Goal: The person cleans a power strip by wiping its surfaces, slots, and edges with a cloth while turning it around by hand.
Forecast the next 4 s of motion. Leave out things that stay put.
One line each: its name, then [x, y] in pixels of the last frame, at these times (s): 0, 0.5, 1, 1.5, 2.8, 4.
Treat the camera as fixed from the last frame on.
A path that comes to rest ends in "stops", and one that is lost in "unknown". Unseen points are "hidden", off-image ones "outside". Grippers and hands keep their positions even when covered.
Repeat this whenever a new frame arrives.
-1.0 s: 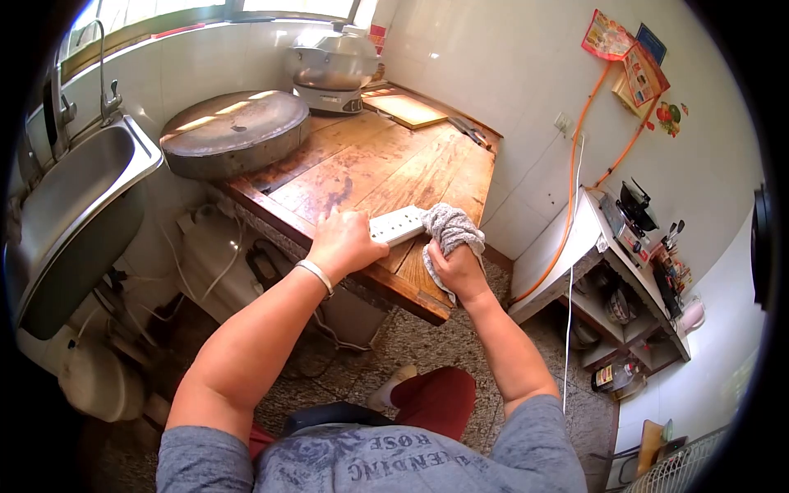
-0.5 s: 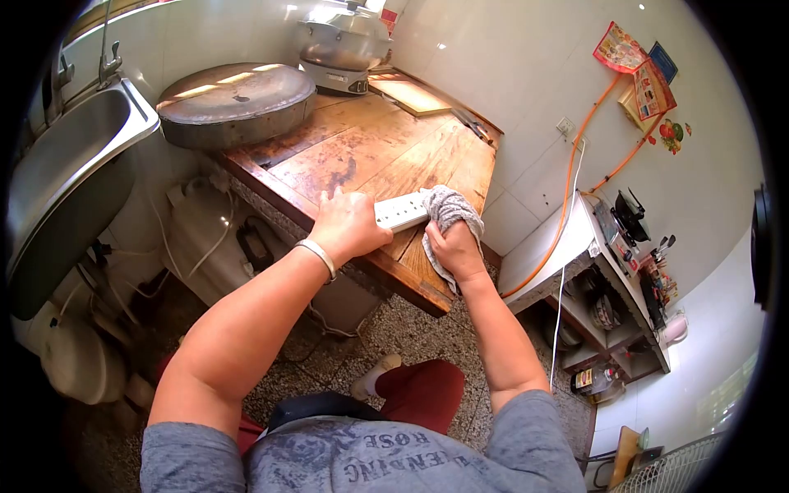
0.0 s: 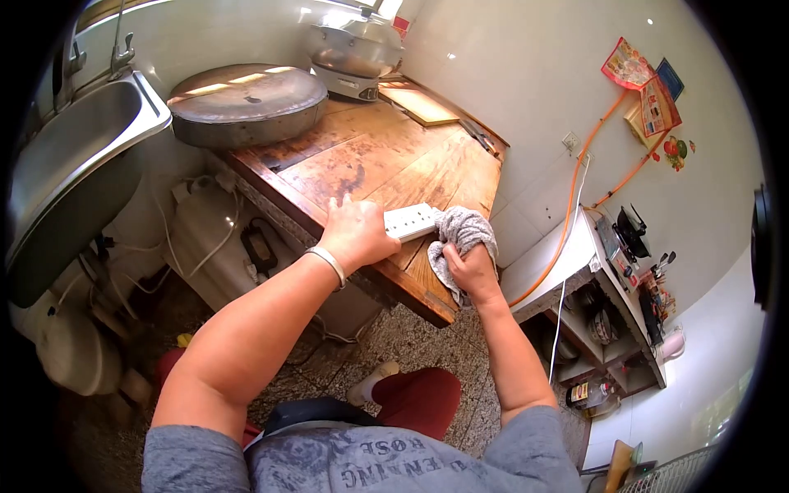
gray cleaning cloth: [465, 235] [458, 224] [460, 236] [452, 223] [456, 225] [449, 219]

